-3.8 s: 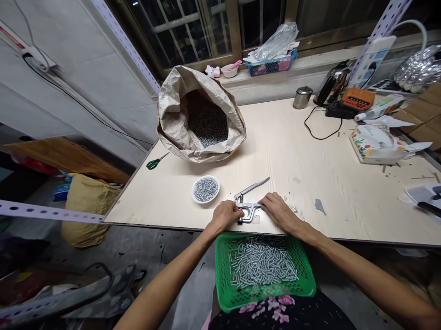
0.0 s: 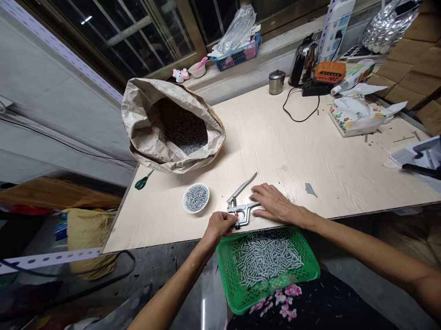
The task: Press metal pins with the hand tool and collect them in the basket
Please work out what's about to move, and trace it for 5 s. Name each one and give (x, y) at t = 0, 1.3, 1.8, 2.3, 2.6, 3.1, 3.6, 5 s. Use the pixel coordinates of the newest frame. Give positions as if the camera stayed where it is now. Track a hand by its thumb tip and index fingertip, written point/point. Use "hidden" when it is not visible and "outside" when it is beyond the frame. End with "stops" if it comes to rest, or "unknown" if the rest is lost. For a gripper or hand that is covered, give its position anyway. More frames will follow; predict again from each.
silver hand press pliers: (245, 206) (249, 201) (252, 198) (242, 206) (242, 205) (241, 206) (240, 206) (241, 210)
left hand: (240, 218)/(233, 224) (255, 207)/(252, 185) (256, 200)/(255, 196) (233, 213)/(229, 220) (233, 214)/(231, 222) (222, 219)/(226, 217) (195, 190)/(194, 192) (238, 222)/(228, 230)
right hand: (253, 211)/(251, 199) (265, 209)/(255, 190) (259, 198)/(258, 194) (253, 207)/(250, 204) (252, 204)/(252, 206) stops

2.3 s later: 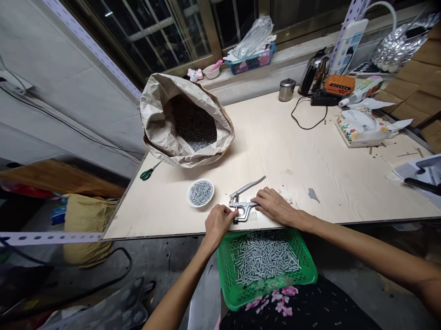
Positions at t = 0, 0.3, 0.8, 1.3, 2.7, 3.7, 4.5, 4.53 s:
silver hand press pliers: (245, 204) (245, 204) (244, 204) (243, 204) (244, 208) (248, 209) (258, 204) (258, 204)
left hand: (235, 210)/(231, 217) (236, 211)/(233, 219) (226, 214)/(229, 213) (200, 185)/(199, 187) (241, 219)/(230, 226) (244, 218)/(237, 225) (261, 211)/(262, 193) (261, 210)/(261, 195)
right hand: (256, 206)/(252, 203) (255, 204)/(254, 205) (256, 203)/(255, 207) (256, 203)/(254, 206) (253, 204)/(255, 206) (265, 213)/(254, 185) (267, 217)/(262, 197) (266, 214)/(262, 197)

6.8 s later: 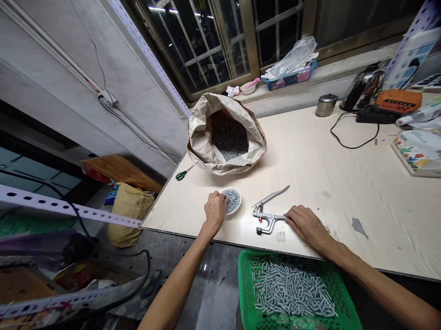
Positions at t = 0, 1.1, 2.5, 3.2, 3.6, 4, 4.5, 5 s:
silver hand press pliers: (269, 216) (269, 215) (269, 218) (269, 217) (281, 216) (277, 214) (268, 217) (270, 217)
small metal pin: hidden (245, 206) (259, 225) (258, 225) hidden hidden hidden hidden
left hand: (226, 197)/(226, 199) (248, 206)/(245, 205) (263, 226)/(257, 230) (261, 224)/(256, 228) (285, 224)/(285, 210) (280, 215)/(278, 204) (261, 225)/(255, 234) (246, 224)/(245, 225)
right hand: (287, 218)/(287, 220) (287, 216)/(287, 220) (284, 224)/(284, 217) (286, 223)/(286, 210) (291, 226)/(289, 212) (290, 222)/(284, 202) (285, 218)/(284, 220) (288, 216)/(284, 218)

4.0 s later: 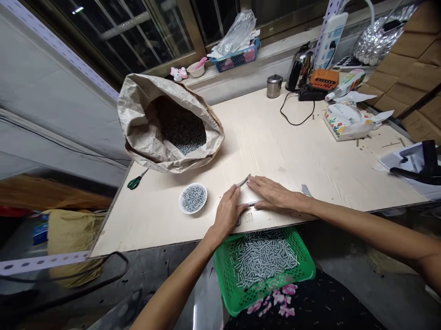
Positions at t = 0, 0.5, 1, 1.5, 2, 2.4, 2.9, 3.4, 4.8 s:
silver hand press pliers: (243, 200) (236, 205) (237, 204) (237, 205) (237, 204) (236, 206) (238, 208) (238, 210) (246, 203)
small metal pin: hidden hidden hidden hidden (217, 207) (227, 216) (230, 219) (231, 222) hidden
left hand: (245, 200)/(242, 191) (230, 215)/(226, 225) (213, 219)/(214, 220) (196, 186)/(197, 190) (214, 205)/(215, 211) (228, 217)/(229, 221) (234, 219)/(228, 228) (236, 222)/(229, 229) (249, 203)/(247, 195)
right hand: (255, 204)/(247, 187) (250, 201)/(250, 204) (252, 199)/(250, 201) (251, 199)/(250, 202) (252, 198)/(250, 201) (253, 199)/(252, 202) (252, 199)/(253, 204) (255, 214)/(242, 187) (254, 204)/(251, 195)

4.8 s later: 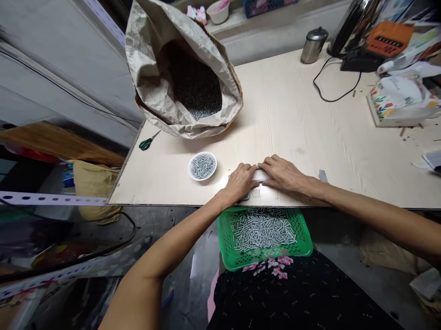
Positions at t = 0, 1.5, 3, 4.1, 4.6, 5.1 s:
silver hand press pliers: (254, 179) (244, 178) (243, 177) (244, 177) (244, 178) (244, 184)
left hand: (257, 180)/(256, 171) (206, 161)/(207, 164) (221, 185)/(224, 189) (244, 182)/(234, 188) (243, 187)/(233, 191) (242, 195)/(233, 198)
right hand: (262, 181)/(260, 172) (262, 179)/(262, 181) (261, 177)/(263, 179) (261, 177)/(263, 179) (261, 177)/(263, 180) (263, 192)/(252, 161)

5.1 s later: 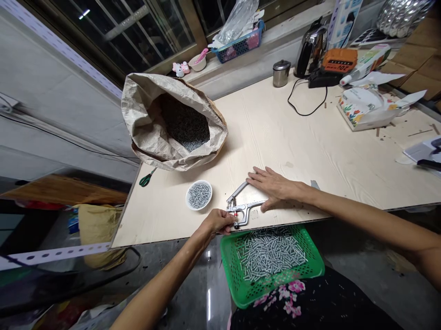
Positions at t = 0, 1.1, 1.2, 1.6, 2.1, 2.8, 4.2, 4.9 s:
silver hand press pliers: (243, 206) (252, 201) (250, 200) (243, 207) (245, 199) (244, 199) stops
left hand: (242, 218)/(234, 224) (256, 204)/(254, 203) (254, 204)/(252, 195) (236, 218)/(231, 226) (212, 207)/(213, 204) (197, 192)/(202, 194) (233, 208)/(233, 215) (239, 212)/(234, 221)
right hand: (262, 212)/(247, 183) (259, 199)/(262, 201) (260, 203)/(256, 195) (255, 205)/(255, 204) (257, 194)/(257, 196) (257, 194)/(256, 197) (256, 196)/(258, 199) (256, 198)/(258, 200)

